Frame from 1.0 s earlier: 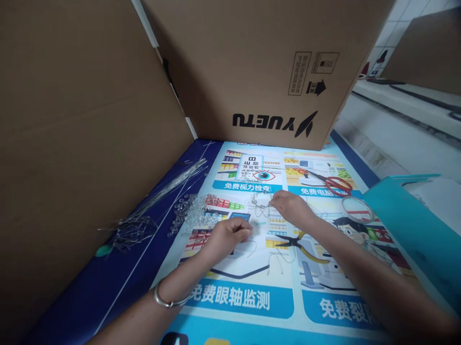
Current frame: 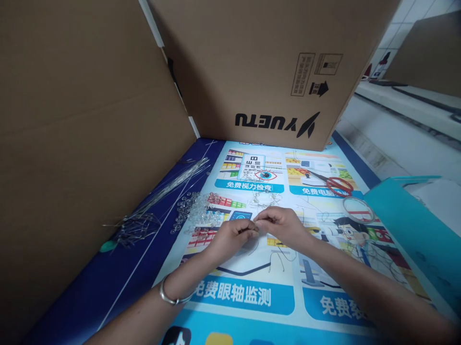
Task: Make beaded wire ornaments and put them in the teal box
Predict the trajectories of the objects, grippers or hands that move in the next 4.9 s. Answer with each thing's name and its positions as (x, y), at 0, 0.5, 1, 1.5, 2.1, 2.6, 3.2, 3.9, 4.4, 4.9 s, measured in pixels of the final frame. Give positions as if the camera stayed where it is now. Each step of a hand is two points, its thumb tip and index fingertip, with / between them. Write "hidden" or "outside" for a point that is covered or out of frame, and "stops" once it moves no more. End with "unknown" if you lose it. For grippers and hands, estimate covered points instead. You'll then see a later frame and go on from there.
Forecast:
left hand: (254, 232)/(257, 237) (259, 237)/(263, 238) (251, 234)/(257, 237) (245, 232)/(246, 239) (244, 233)/(245, 236) (243, 235)/(245, 233) (245, 239)/(246, 235) (266, 263)/(268, 267) (263, 259)/(270, 260) (271, 251)/(268, 252)
right hand: (260, 223)/(256, 224) (266, 220)/(262, 219) (267, 220)/(266, 224) (268, 224)/(272, 229) (280, 229)/(285, 235) (303, 273)/(300, 275) (286, 267)/(286, 270) (285, 274)/(281, 271) (284, 256)/(277, 248) (292, 259)/(278, 257)

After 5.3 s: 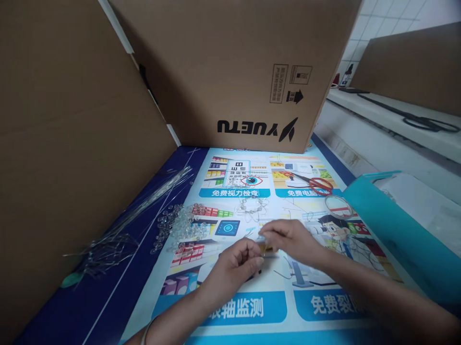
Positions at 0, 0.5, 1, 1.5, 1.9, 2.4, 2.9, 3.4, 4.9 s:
left hand: (261, 257)/(260, 258) (255, 254)/(257, 259) (256, 255)/(257, 259) (256, 256)/(258, 261) (255, 257)/(259, 260) (254, 255)/(260, 246) (266, 243)/(269, 224) (260, 236)/(263, 219) (251, 203)/(260, 198)
right hand: (268, 231)/(262, 234) (273, 199)/(268, 200) (275, 200)/(270, 195) (279, 195)/(274, 192) (277, 202)/(270, 203) (274, 207)/(268, 209) stops

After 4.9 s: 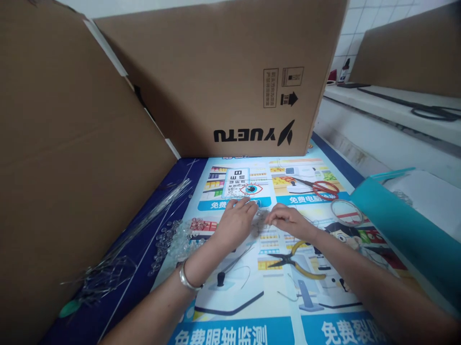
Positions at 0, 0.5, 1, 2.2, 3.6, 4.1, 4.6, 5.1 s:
left hand: (249, 216)/(259, 209) (250, 219)/(260, 212) (255, 258)/(258, 257) (242, 273)/(246, 282) (237, 264)/(240, 278) (231, 261)/(241, 271) (221, 260)/(223, 260) (225, 271)/(225, 271)
right hand: (273, 221)/(268, 224) (279, 210)/(274, 210) (260, 239)/(254, 236) (249, 269)/(240, 255) (246, 277)/(236, 269) (247, 272)/(238, 265) (257, 267)/(249, 257) (258, 291)/(248, 283)

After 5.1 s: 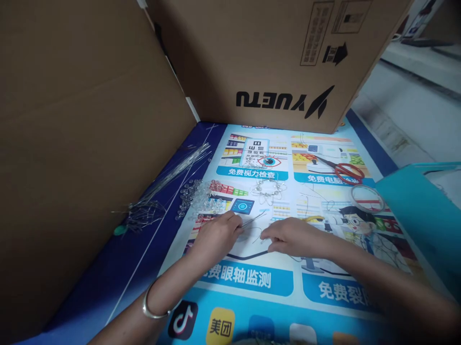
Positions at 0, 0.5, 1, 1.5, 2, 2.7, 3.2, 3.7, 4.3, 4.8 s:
long thin silver wire: (252, 219) (253, 220) (255, 222) (257, 221) (259, 222) (257, 226) (259, 225) stops
left hand: (241, 228)/(241, 228) (241, 225)/(239, 227) (241, 226)/(238, 229) (241, 227)/(239, 228) (250, 230)/(256, 229) (245, 239)/(248, 238) (247, 240)/(248, 241) (242, 241)/(248, 240) (260, 236)/(260, 238) (262, 237)/(263, 239)
right hand: (270, 248)/(261, 241) (277, 222)/(278, 223) (273, 221)/(271, 216) (285, 211)/(283, 213) (285, 215)/(279, 215) (277, 232)/(276, 236) (274, 234)/(273, 238) (275, 233)/(272, 237) (269, 234)/(269, 233) (269, 237)/(270, 237)

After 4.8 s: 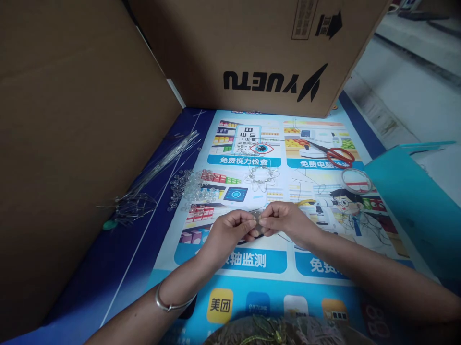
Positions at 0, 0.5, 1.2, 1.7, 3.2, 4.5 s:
short bent silver wire: (258, 224) (261, 223) (266, 233) (272, 238) (263, 237) hidden
left hand: (255, 221)/(257, 223) (248, 222)/(252, 223) (255, 238)/(252, 244) (258, 244)/(256, 245) (219, 246)/(218, 256) (241, 228)/(245, 230)
right hand: (262, 221)/(263, 221) (271, 221)/(273, 222) (271, 226)/(275, 235) (286, 246)/(289, 255) (264, 227)/(264, 233) (273, 222)/(273, 224)

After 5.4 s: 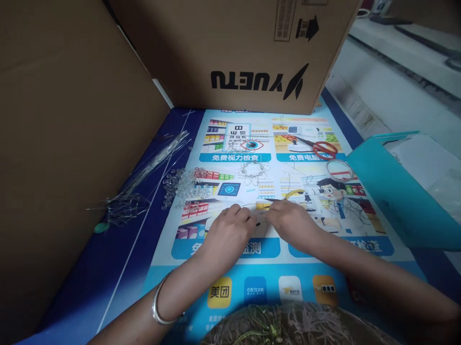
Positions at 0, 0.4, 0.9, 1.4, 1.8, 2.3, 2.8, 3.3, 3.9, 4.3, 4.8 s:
short bent silver wire: (261, 220) (265, 222) (265, 231) (266, 229) (266, 228) (266, 225) (265, 222) (266, 218) (261, 226) (262, 221) (262, 225)
left hand: (248, 225)/(251, 226) (251, 228)/(260, 227) (263, 228)/(262, 229) (261, 229)/(260, 228) (258, 225)/(262, 224) (252, 228)/(253, 228) (254, 234)/(255, 230) (257, 235)/(257, 229) (259, 221)/(258, 230) (259, 223)/(256, 231) (259, 225)/(258, 232)
right hand: (273, 218)/(274, 223) (272, 223)/(269, 225) (272, 229)/(272, 230) (272, 236)/(275, 242) (275, 233)/(281, 241) (276, 230)/(277, 230) (279, 228)/(277, 229) (279, 218)/(278, 220) (269, 238)/(268, 234) (268, 226)/(263, 218) (267, 227)/(263, 227)

